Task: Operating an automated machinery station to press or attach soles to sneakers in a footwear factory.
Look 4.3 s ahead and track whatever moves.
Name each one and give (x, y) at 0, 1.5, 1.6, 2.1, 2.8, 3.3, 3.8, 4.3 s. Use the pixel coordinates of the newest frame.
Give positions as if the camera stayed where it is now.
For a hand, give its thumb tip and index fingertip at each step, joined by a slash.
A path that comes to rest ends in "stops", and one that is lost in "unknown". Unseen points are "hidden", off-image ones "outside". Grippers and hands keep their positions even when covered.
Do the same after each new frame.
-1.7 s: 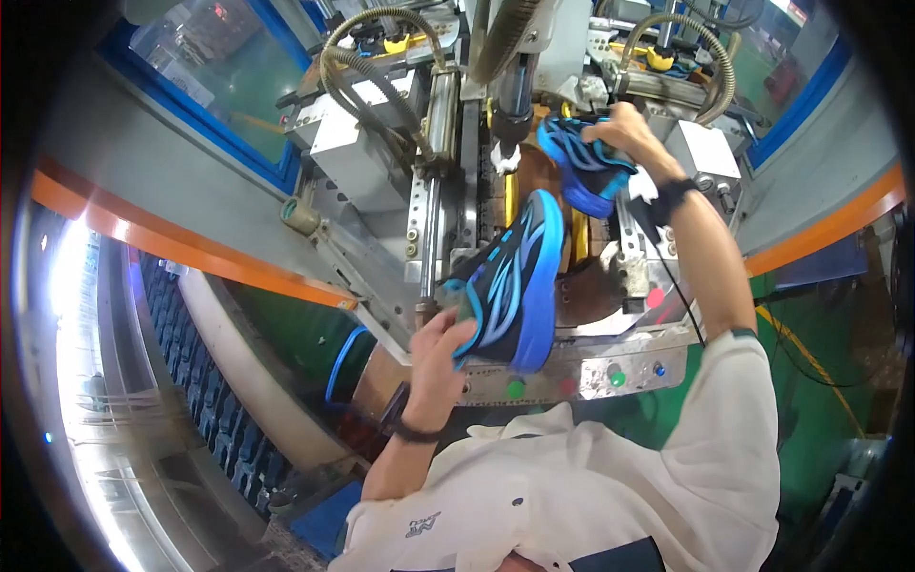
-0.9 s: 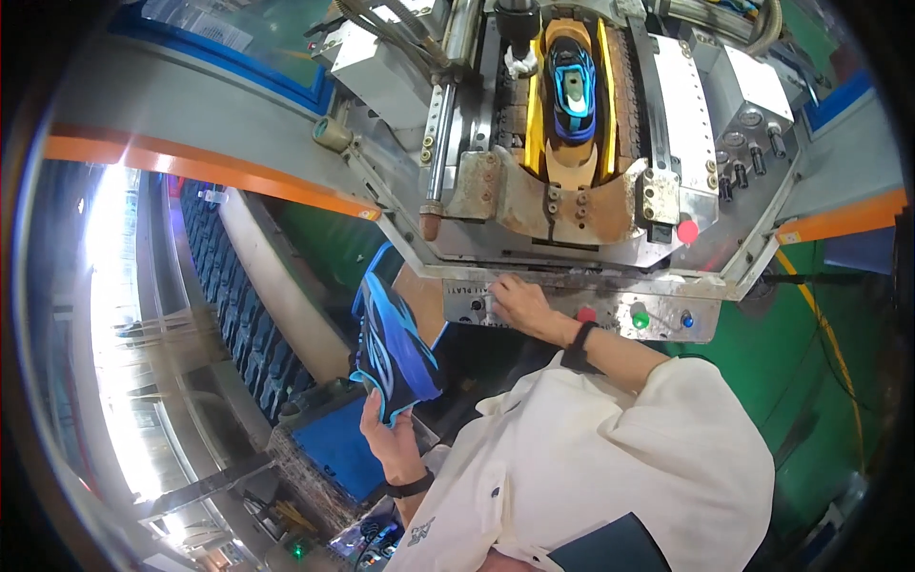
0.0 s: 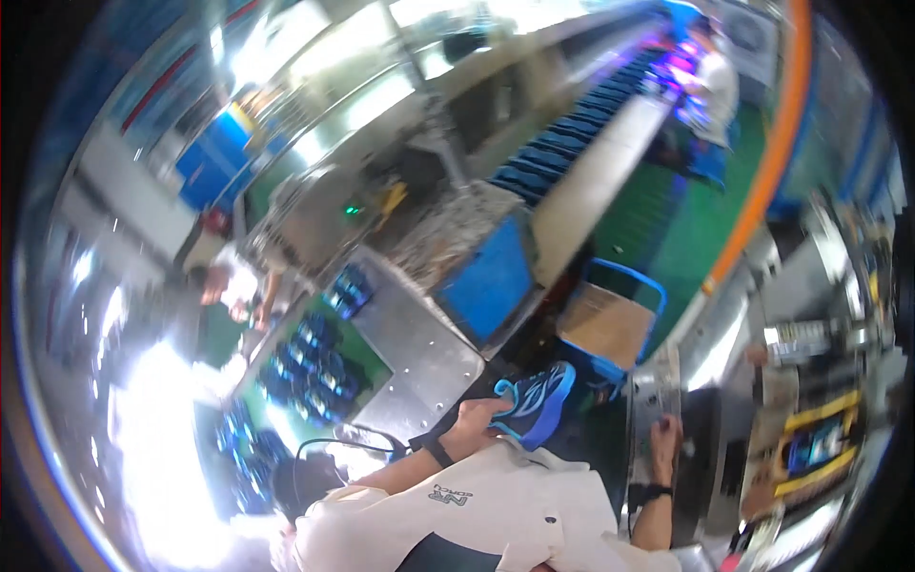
black and blue sneaker: hidden hidden hidden (360, 83) (307, 122) (437, 211) (397, 195) (427, 187)
left hand: (502, 412)/(505, 401) (208, 255)/(210, 253) (205, 221)/(206, 221) (312, 132)/(300, 113) (271, 102)/(274, 116) (389, 206)/(388, 210) (429, 242)/(407, 222) (413, 229)/(426, 216)
right hand: (658, 424)/(664, 417) (501, 197)/(509, 194) (497, 198)/(503, 193) (479, 200)/(482, 189) (481, 196)/(486, 180) (455, 235)/(458, 202) (426, 220)/(426, 172) (445, 222)/(465, 188)

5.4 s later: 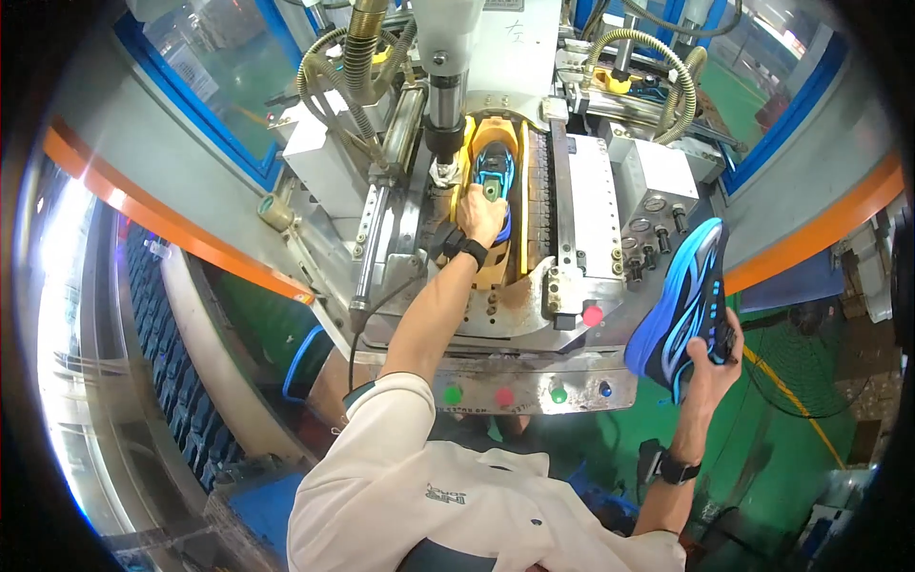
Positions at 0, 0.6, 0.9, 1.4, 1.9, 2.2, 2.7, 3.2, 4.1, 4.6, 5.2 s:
black and blue sneaker: (686, 312) (496, 195) (474, 199) (481, 211) (481, 211) (481, 211) hidden hidden hidden hidden hidden
black and blue sneaker: (493, 186) (350, 347) (307, 410) (346, 442) (341, 450) (356, 471) outside outside outside hidden hidden
left hand: (494, 199)/(482, 197) (337, 412)/(345, 402) (326, 487)/(307, 466) (361, 519)/(331, 497) (363, 510)/(337, 497) (365, 516)/(347, 506) (406, 571)/(404, 567) outside outside outside (343, 501)/(335, 452)
right hand: (696, 336)/(725, 305) (502, 173)/(519, 161) (480, 193)/(497, 170) (432, 392)/(427, 381) (483, 54)/(521, 14) (422, 9)/outside (282, 199)/(261, 166) (124, 530)/(108, 514) unknown

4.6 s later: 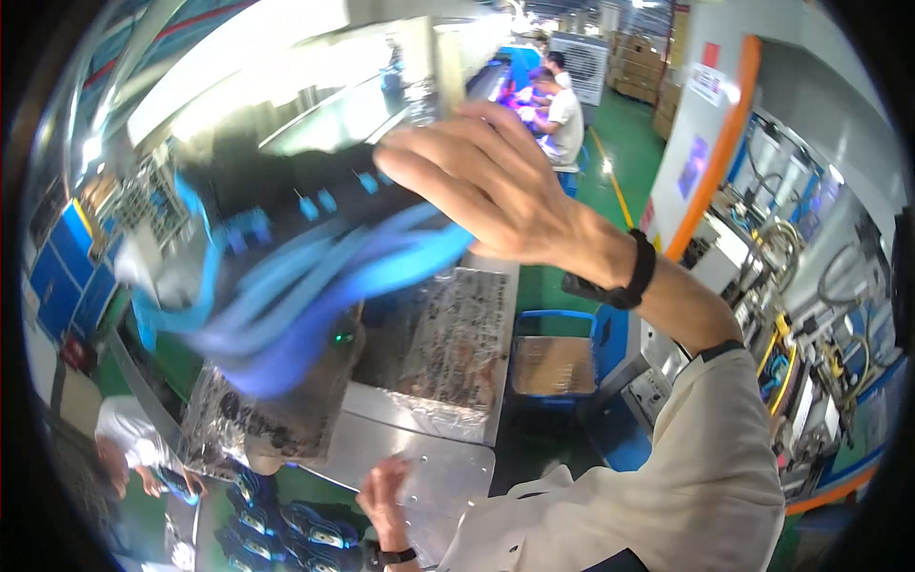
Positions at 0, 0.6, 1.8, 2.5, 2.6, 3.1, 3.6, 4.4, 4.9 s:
black and blue sneaker: (293, 257) (732, 381) (764, 368) (764, 357) (769, 360) (790, 397) (803, 438) (767, 370) (765, 362)
black and blue sneaker: hidden (769, 360) (769, 360) (769, 360) (769, 360) (769, 360) (768, 356) (740, 356) (650, 354)
left hand: (379, 472)/(389, 461) (732, 383)/(732, 364) (766, 362)/(760, 352) (766, 354)/(759, 341) (767, 360)/(762, 344) (790, 387)/(786, 376) (766, 366)/(761, 353) (717, 347)/(712, 346) (624, 368)/(618, 345)
right hand: (429, 186)/(382, 161) (783, 431)/(788, 381) (788, 399)/(781, 391) (784, 393)/(786, 378) (785, 389)/(791, 379) (787, 418)/(797, 418) (805, 450)/(816, 456) (779, 357)/(788, 363) (741, 364)/(753, 357)

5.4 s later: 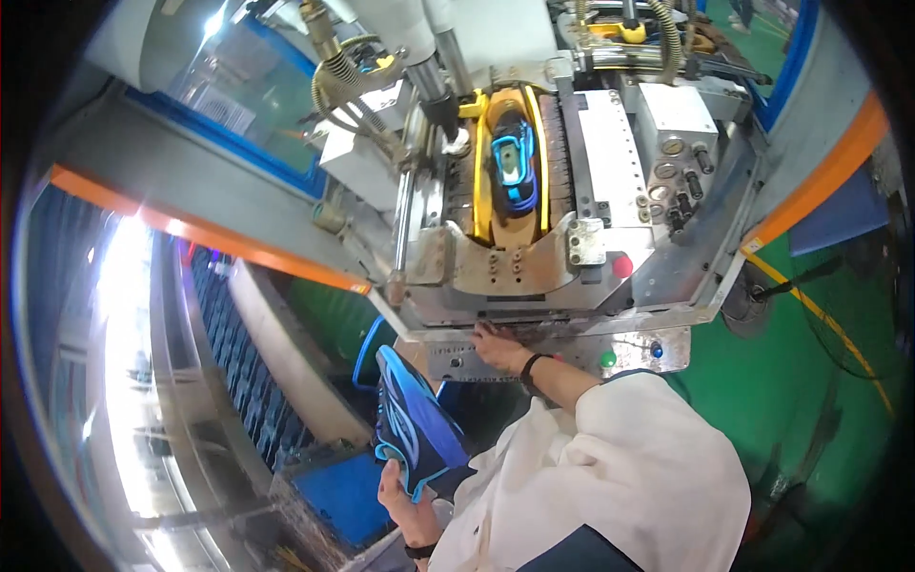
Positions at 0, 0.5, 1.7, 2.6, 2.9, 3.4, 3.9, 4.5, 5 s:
black and blue sneaker: (415, 422) (439, 453) outside outside outside stops
black and blue sneaker: hidden hidden outside outside outside outside (449, 350) (708, 254) (548, 143)
black and blue sneaker: hidden hidden hidden hidden hidden hidden (441, 258) (507, 154) (412, 265)
left hand: (415, 479)/(394, 464) (421, 493)/(424, 486) outside outside outside outside/(316, 554) (414, 387)/(413, 343) (520, 169)/(508, 169) (417, 308)/(426, 298)
right hand: (482, 349)/(476, 340) (474, 363)/(473, 349) outside unknown

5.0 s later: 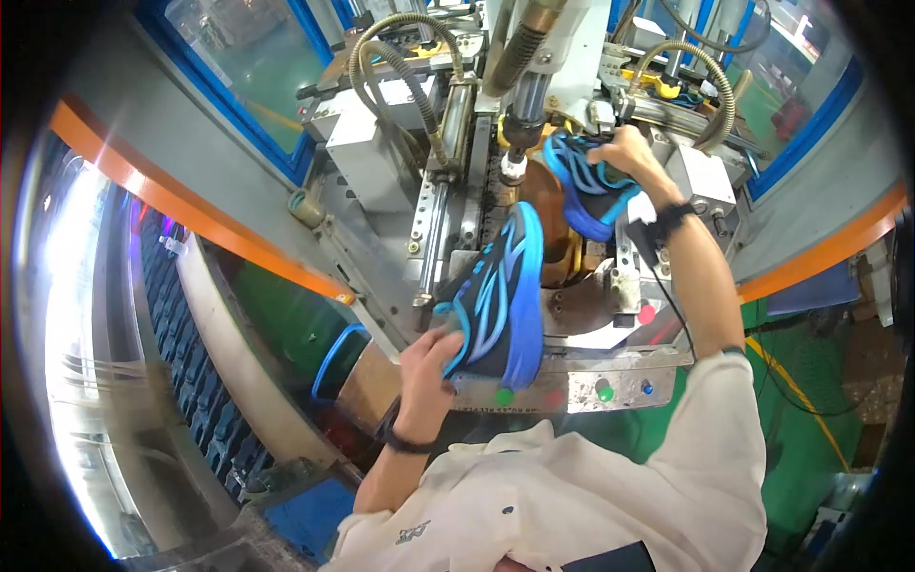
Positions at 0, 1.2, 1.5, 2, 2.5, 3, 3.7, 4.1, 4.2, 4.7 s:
black and blue sneaker: (589, 182) (542, 191) (542, 191) hidden hidden hidden hidden hidden hidden hidden
black and blue sneaker: (496, 300) (432, 485) (432, 501) outside outside outside hidden hidden hidden hidden
black and blue sneaker: hidden hidden hidden outside outside outside hidden (347, 500) (410, 452) (682, 304)
left hand: (454, 339)/(459, 327) (414, 524)/(410, 516) (448, 542)/(432, 534) outside outside outside outside (343, 547)/(322, 505) (392, 511)/(370, 468) (546, 224)/(519, 216)
right hand: (593, 160)/(614, 142) (473, 386)/(470, 378) (466, 386)/(464, 377) (382, 391)/(381, 387) unknown

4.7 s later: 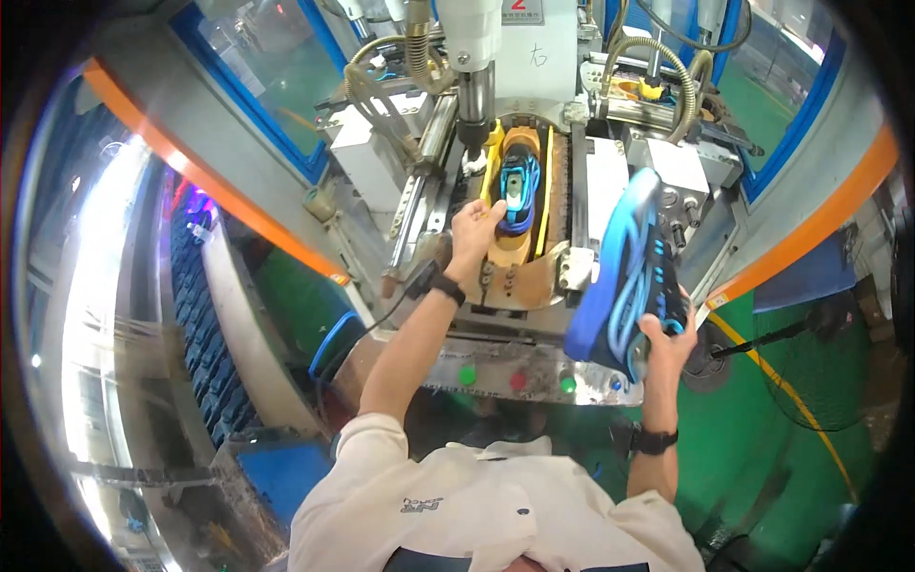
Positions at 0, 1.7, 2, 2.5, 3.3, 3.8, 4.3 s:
black and blue sneaker: (518, 187) (364, 401) (364, 425) (380, 532) outside outside outside
black and blue sneaker: (629, 279) (516, 185) (516, 185) (516, 185) hidden hidden hidden
black and blue sneaker: hidden hidden hidden hidden outside (131, 540) (85, 458)
left hand: (505, 209)/(486, 204) (336, 446)/(339, 436) (344, 465)/(348, 458) (412, 532)/(402, 533) outside outside outside
right hand: (645, 316)/(672, 286) (446, 361)/(441, 349) (443, 362)/(443, 345) (363, 332)/(357, 325) unknown

